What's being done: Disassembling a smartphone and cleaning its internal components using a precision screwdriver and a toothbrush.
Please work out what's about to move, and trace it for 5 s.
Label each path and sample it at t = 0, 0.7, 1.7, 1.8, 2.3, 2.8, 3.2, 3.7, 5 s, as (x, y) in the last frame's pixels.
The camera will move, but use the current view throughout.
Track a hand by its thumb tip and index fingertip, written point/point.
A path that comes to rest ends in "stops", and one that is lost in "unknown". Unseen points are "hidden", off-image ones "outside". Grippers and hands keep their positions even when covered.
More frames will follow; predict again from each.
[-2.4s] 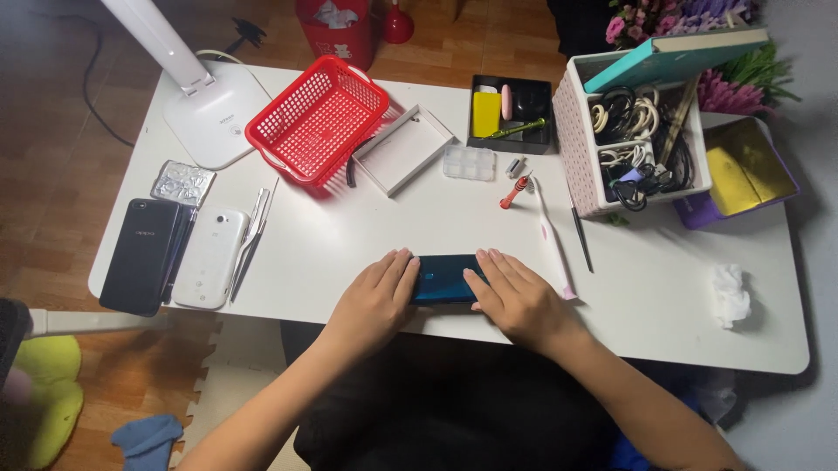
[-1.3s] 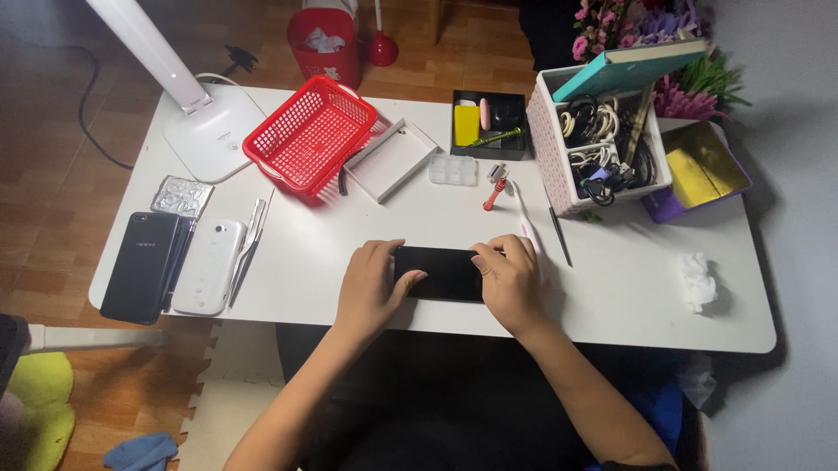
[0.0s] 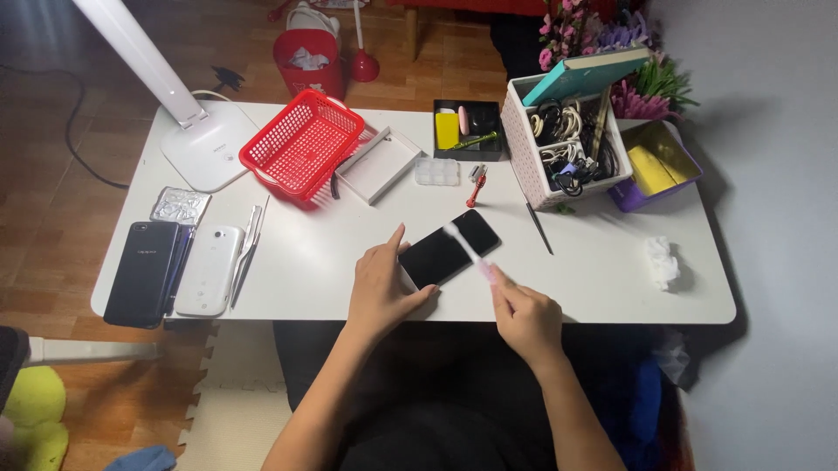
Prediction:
pink and white toothbrush: (482, 266) (458, 299) (506, 287) (508, 286) (510, 268) (497, 258) (497, 253) (494, 247) (486, 283)
left hand: (433, 289)/(399, 227) (431, 290)/(400, 228) (401, 277)/(350, 209) (399, 276)/(343, 213) (372, 198)/(336, 175) (434, 288)/(364, 269) (463, 314)/(392, 315) (442, 291)/(410, 246) (440, 292)/(412, 247)
right hand: (499, 289)/(492, 269) (483, 324)/(466, 302) (520, 319)/(516, 297) (522, 318)/(518, 296) (527, 298)/(526, 275) (515, 284)/(511, 265) (515, 279)/(511, 258) (515, 270)/(508, 251) (503, 305)/(495, 285)

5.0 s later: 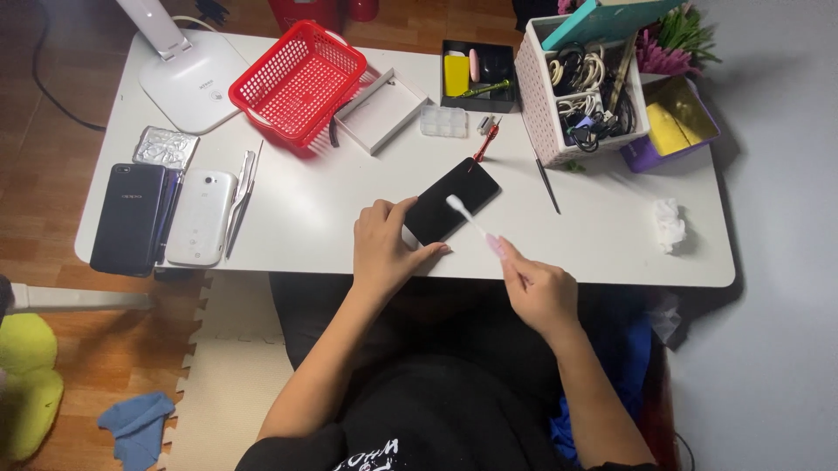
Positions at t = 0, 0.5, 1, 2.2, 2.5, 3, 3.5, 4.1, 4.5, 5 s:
teal-backed smartphone: (452, 201) (449, 202) (421, 213) (416, 212) (415, 213) (415, 214) (415, 212) (416, 212) (423, 204) (424, 203)
pink and white toothbrush: (490, 239) (533, 223) (471, 225) (439, 277) (444, 262) (427, 252) (439, 274) (423, 271) (455, 252) (605, 217)
left hand: (442, 248)/(413, 201) (434, 237)/(413, 212) (374, 212)/(369, 217) (408, 269)/(367, 218) (409, 268)/(367, 218) (409, 264)/(368, 218) (408, 263)/(368, 217) (407, 266)/(369, 217) (405, 257)/(372, 221) (407, 256)/(374, 221)
right hand: (506, 263)/(498, 242) (546, 259)/(546, 235) (481, 253)/(479, 227) (462, 300)/(449, 280) (466, 283)/(456, 262) (443, 273)/(436, 251) (464, 290)/(449, 270) (452, 287)/(437, 268) (476, 277)/(467, 255) (551, 220)/(557, 212)

